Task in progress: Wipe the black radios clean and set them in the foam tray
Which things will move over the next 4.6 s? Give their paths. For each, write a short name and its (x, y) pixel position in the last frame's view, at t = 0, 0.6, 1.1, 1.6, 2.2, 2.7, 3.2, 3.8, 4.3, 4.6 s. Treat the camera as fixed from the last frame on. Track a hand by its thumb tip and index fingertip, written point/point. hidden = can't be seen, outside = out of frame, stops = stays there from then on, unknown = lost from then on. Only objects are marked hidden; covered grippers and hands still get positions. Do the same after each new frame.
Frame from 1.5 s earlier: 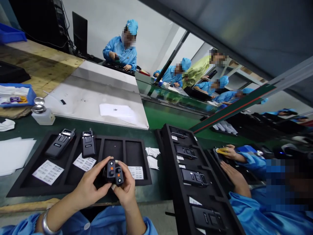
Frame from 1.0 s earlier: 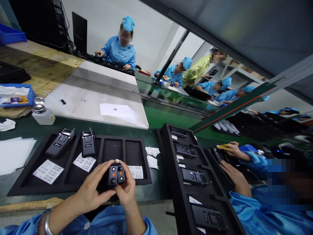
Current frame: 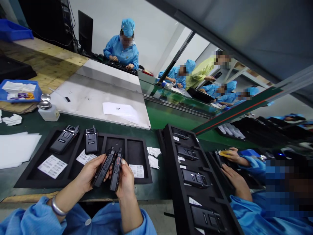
black radio: (104, 168) (110, 137) (124, 140) (117, 144) (117, 144) (115, 140) (113, 140) (111, 139) (115, 142) (114, 141)
black radio: (116, 170) (145, 147) (135, 141) (135, 145) stops
white barcode label sheet: hidden (113, 171) (113, 171) (113, 171) (109, 170) (124, 161) (112, 154) (117, 147) (118, 151) (118, 151)
left hand: (108, 156)/(109, 159) (112, 136)/(109, 128) (123, 144)/(125, 130) (109, 146)/(112, 138) (111, 148)/(110, 135) (118, 133)/(115, 133) (116, 138)/(113, 132) (114, 137)/(110, 131) (115, 139)/(111, 132) (137, 148)/(130, 135)
right hand: (121, 159)/(115, 160) (145, 146)/(148, 140) (132, 142)/(138, 135) (133, 145)/(136, 140) (116, 170)/(114, 163) (128, 160)/(128, 160) (121, 152)/(121, 146) (117, 158)/(112, 155) (139, 159)/(132, 154) (142, 170)/(141, 162)

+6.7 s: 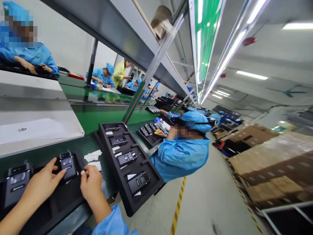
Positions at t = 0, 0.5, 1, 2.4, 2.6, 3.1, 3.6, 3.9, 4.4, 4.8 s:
left hand: (66, 168)/(60, 161) outside outside outside outside outside outside outside outside unknown
right hand: (85, 173)/(84, 168) (84, 176)/(84, 174) outside outside outside outside outside outside outside outside

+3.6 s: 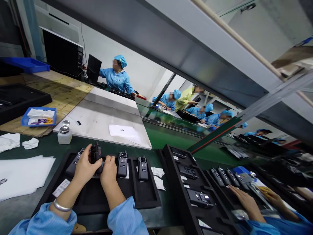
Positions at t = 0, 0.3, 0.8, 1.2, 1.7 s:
black radio: (74, 164) (74, 164) (83, 159) (55, 158) (33, 181)
black radio: (96, 157) (103, 157) (102, 165) stops
white barcode label sheet: (61, 188) (61, 188) (61, 188) (61, 188) (65, 198)
left hand: (100, 157)/(91, 145) (104, 160)/(98, 146) (86, 164)/(81, 149) (59, 157)/(45, 147) (34, 177)/(22, 169)
right hand: (106, 165)/(105, 160) (113, 174)/(109, 170) (110, 177)/(107, 175) (79, 187)/(71, 184) (69, 189)/(64, 187)

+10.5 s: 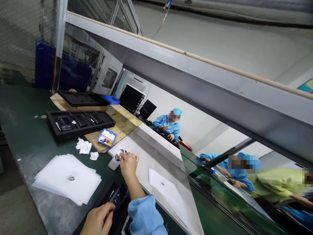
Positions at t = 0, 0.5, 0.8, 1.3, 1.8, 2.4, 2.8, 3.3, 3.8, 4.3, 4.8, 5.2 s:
black radio: (116, 198) (116, 198) (117, 198) (124, 195) (112, 229) outside outside (116, 234) outside outside outside (126, 196)
white wiping cloth: (120, 155) (118, 156) (133, 159) (160, 232) (120, 223) (119, 223) (125, 217) (127, 228) (128, 229) (137, 220) (130, 218) (157, 230)
left hand: (111, 212)/(116, 211) (110, 212)/(116, 211) (110, 208)/(115, 204) (126, 194)/(130, 174) (112, 234)/(115, 200) outside/(120, 205) outside/(121, 208) outside/(121, 203) outside/(121, 203) outside/(122, 203) outside/(122, 205) (128, 199)/(127, 174)
right hand: (122, 157)/(119, 155) (119, 156)/(116, 157) (134, 160)/(131, 158) outside/(157, 232) (126, 226)/(118, 225) (125, 225)/(117, 226) (130, 222)/(123, 220) (133, 228)/(125, 231) (132, 229)/(124, 229) (139, 225)/(132, 222) (133, 219)/(127, 217) (161, 233)/(157, 230)

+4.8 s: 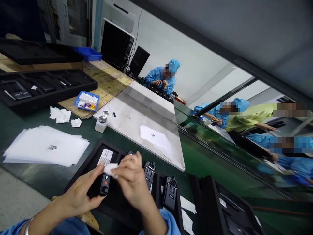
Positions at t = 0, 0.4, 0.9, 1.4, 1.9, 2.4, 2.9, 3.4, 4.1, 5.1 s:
black radio: (105, 183) (115, 151) (109, 157) stops
black radio: (131, 155) (131, 155) (133, 167) (135, 180) (138, 195) (142, 196) (144, 191) (147, 191) (149, 196) (148, 165)
white wiping cloth: (111, 170) (141, 170) (106, 119) (111, 116) (135, 181) (137, 185) (144, 183) (147, 178) (144, 192) (171, 212)
left hand: (101, 184)/(101, 161) (115, 153)/(111, 133) unknown
right hand: (116, 169)/(108, 169) (145, 171)/(142, 170) (109, 118)/(104, 118) (114, 118)/(111, 118) (140, 183)/(135, 183) (143, 187)/(138, 189) (147, 182)/(142, 183) (149, 180)/(146, 180) (148, 190)/(145, 193) (173, 214)/(170, 212)

